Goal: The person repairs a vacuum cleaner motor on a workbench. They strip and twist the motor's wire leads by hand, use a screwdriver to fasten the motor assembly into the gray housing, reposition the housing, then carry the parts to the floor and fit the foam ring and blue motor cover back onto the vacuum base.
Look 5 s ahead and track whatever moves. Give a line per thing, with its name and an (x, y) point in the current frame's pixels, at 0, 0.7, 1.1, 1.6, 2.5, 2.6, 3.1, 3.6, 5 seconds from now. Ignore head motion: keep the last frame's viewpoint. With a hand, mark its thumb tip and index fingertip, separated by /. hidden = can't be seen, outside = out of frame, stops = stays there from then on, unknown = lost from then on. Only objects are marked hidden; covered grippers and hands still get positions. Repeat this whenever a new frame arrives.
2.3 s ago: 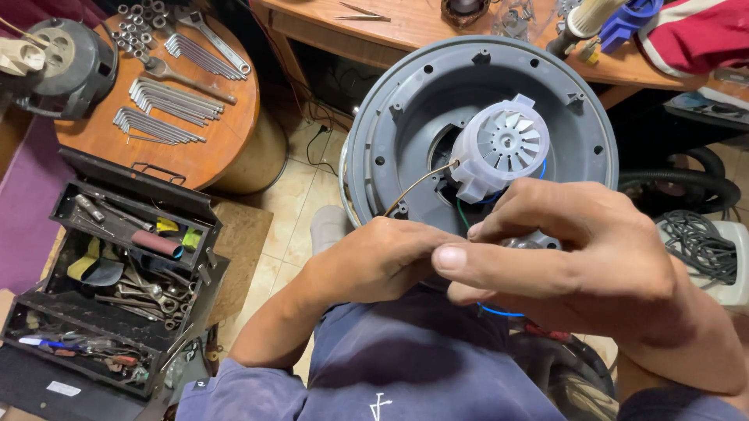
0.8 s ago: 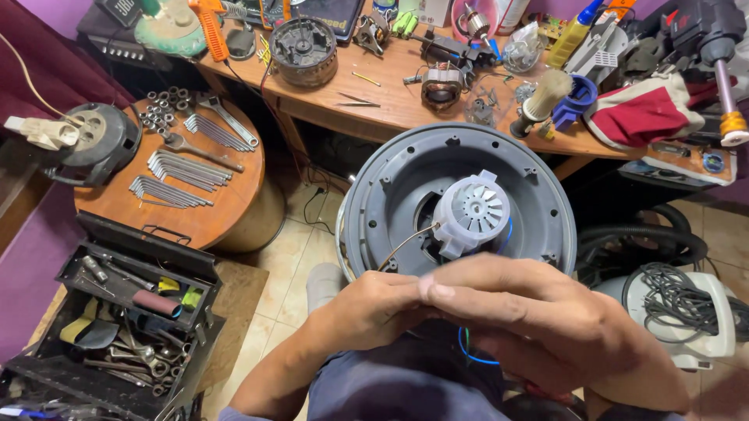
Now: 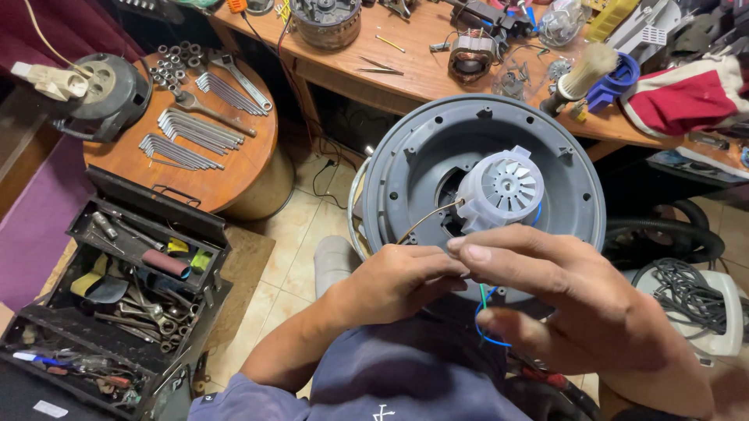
gray round housing with vacuum motor: (482, 208) (484, 202) (482, 204) (476, 208) (476, 213) (474, 212) (479, 213) (482, 215) (492, 220)
amber-handled screwdriver: hidden (496, 268) (497, 276) (529, 270) (503, 270) (501, 274) (498, 277) (507, 297) hidden
left hand: (454, 290)/(464, 275) (423, 269)/(438, 262) (428, 277)/(443, 267) (434, 295)/(443, 274) (437, 286)/(452, 260) (435, 287)/(451, 264) (436, 288)/(452, 265) (436, 287)/(454, 264) (473, 278)/(483, 244)
right hand: (472, 308)/(472, 253) (483, 276)/(495, 231) (482, 279)/(497, 241) (539, 276)/(576, 261) (498, 279)/(524, 213) (478, 272)/(505, 225) (483, 287)/(505, 230) (486, 294)/(523, 256) unknown

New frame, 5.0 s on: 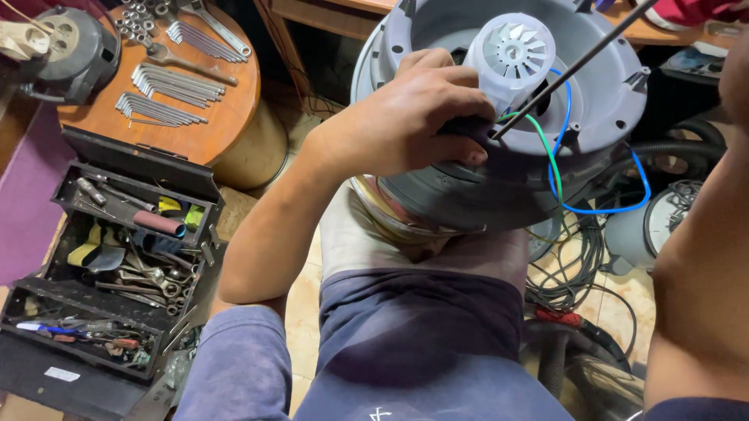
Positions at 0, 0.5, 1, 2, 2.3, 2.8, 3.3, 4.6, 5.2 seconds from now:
gray round housing with vacuum motor: (497, 94) (512, 97) (514, 92) (492, 108) (492, 109) (509, 97) (518, 94) (500, 118) (499, 122)
amber-handled screwdriver: hidden hidden (730, 172) (578, 177) (579, 182) (652, 136) (681, 105) (609, 191) (601, 200)
left hand: (480, 165)/(489, 126) (489, 162)/(495, 124) (483, 149)/(491, 109) (441, 192)/(459, 158) (434, 197)/(452, 159) (468, 162)/(482, 113) (478, 129)/(485, 82) (445, 205)/(463, 166) (442, 210)/(457, 172)

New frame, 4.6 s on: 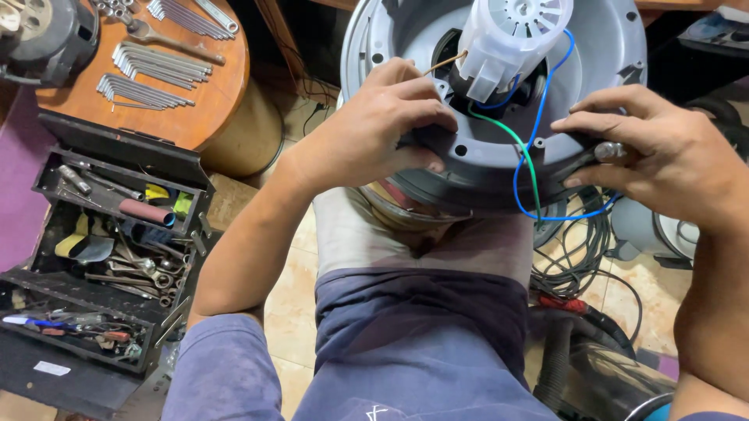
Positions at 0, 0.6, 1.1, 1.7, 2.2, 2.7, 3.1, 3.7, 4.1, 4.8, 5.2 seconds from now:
gray round housing with vacuum motor: (494, 77) (494, 83) (505, 75) (501, 61) (502, 59) (494, 75) (495, 69) (479, 71) (477, 77) (476, 82) (474, 82)
amber-handled screwdriver: (609, 153) (600, 163) (655, 124) (705, 66) (677, 88) (601, 165) (605, 173) (603, 175) (601, 177) (529, 165) (525, 187)
left hand: (437, 171)/(455, 128) (434, 177)/(449, 135) (447, 148)/(464, 98) (459, 95)/(464, 40) (448, 111)/(462, 60) (436, 177)/(449, 138) (434, 179)/(449, 142) (418, 187)/(440, 147) (420, 190)/(441, 163) (421, 193)/(441, 168) (420, 200)/(441, 168)
right hand: (577, 183)/(560, 126) (569, 189)/(555, 135) (602, 166)/(590, 96) (631, 116)/(611, 43) (610, 132)/(599, 64) (570, 193)/(556, 138) (572, 188)/(554, 144) unknown

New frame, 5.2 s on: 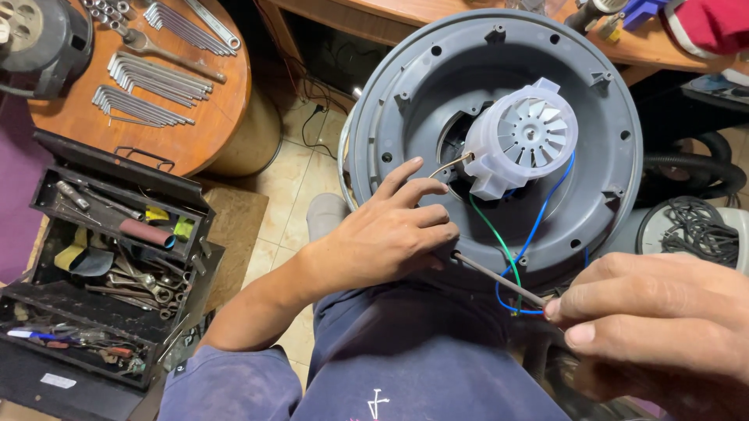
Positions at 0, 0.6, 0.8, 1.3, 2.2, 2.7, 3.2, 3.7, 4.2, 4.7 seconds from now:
gray round housing with vacuum motor: (494, 150) (492, 158) (490, 157) (489, 157) (488, 158) (488, 160) (485, 168) (481, 170) (481, 166) (479, 165)
amber-handled screwdriver: (550, 305) (543, 303) (543, 291) (519, 281) (507, 278) (518, 277) (583, 216) (549, 227) (537, 260) (523, 271)
left hand: (431, 262)/(455, 234) (428, 266)/(452, 239) (431, 269)/(453, 239) (431, 264)/(452, 238) (429, 267)/(450, 238) (428, 269)/(452, 239) (441, 267)/(459, 227) (436, 255)/(455, 216) (435, 250)/(453, 213) (428, 248)/(451, 219)
right hand: (572, 377)/(577, 322) (538, 331)/(562, 296) (535, 334)/(558, 277) (526, 306)/(526, 252) (519, 308)/(511, 247) (518, 305)/(509, 243) (613, 208)/(610, 175) (578, 208)/(580, 178) (521, 258)/(544, 220) (523, 274)/(524, 231)

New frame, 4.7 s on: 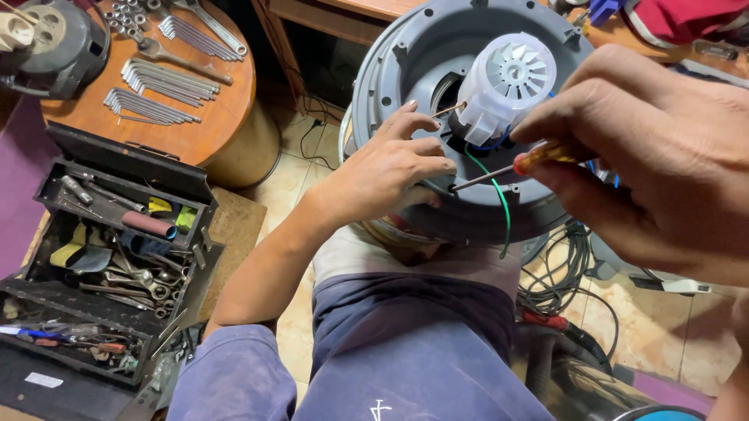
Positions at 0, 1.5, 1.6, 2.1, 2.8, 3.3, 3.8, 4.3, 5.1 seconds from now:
gray round housing with vacuum motor: (477, 115) (484, 102) (485, 101) (489, 98) (487, 96) (487, 101) (481, 113) (480, 100) (480, 109)
amber-handled screwdriver: (524, 164) (500, 161) (501, 160) (498, 154) (535, 134) (566, 118) (617, 64) (613, 48) (660, 40)
left hand: (431, 201)/(453, 170) (428, 207)/(450, 172) (427, 207)/(450, 172) (425, 208)/(452, 167) (401, 119)/(405, 92) (404, 106)/(404, 69) (396, 92)/(393, 5) (393, 94)/(399, 13) (400, 94)/(409, 10)
right hand: (525, 169)/(524, 122) (510, 189)/(500, 136) (504, 192)/(513, 146) (496, 192)/(497, 141) (502, 189)/(469, 133) (606, 149)/(606, 105) (508, 156)/(471, 40) (508, 134)/(460, 55) (545, 133)/(511, 29)

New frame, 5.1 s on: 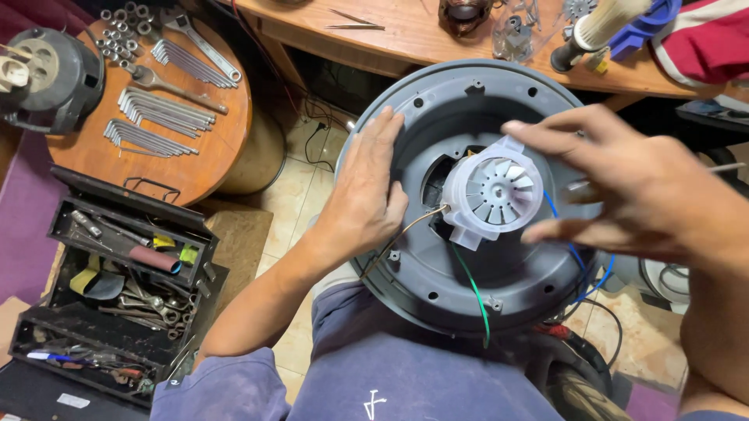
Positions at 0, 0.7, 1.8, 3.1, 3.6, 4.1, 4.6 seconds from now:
gray round housing with vacuum motor: (470, 201) (490, 179) (500, 154) (509, 260) (503, 280) stops
amber-handled screwdriver: (655, 179) (596, 147) (584, 147) (461, 177) (419, 242) (537, 364) outside
left hand: (389, 182)/(396, 110) (392, 158)/(421, 96) (392, 150)/(418, 91) (446, 233)/(439, 217) (399, 277)/(402, 265) (510, 375)/(524, 363) outside
right hand: (534, 244)/(500, 141) (555, 148)/(583, 113) (550, 143)/(569, 100) (617, 247)/(637, 232) (572, 309)/(594, 301) (685, 376)/(699, 376) outside

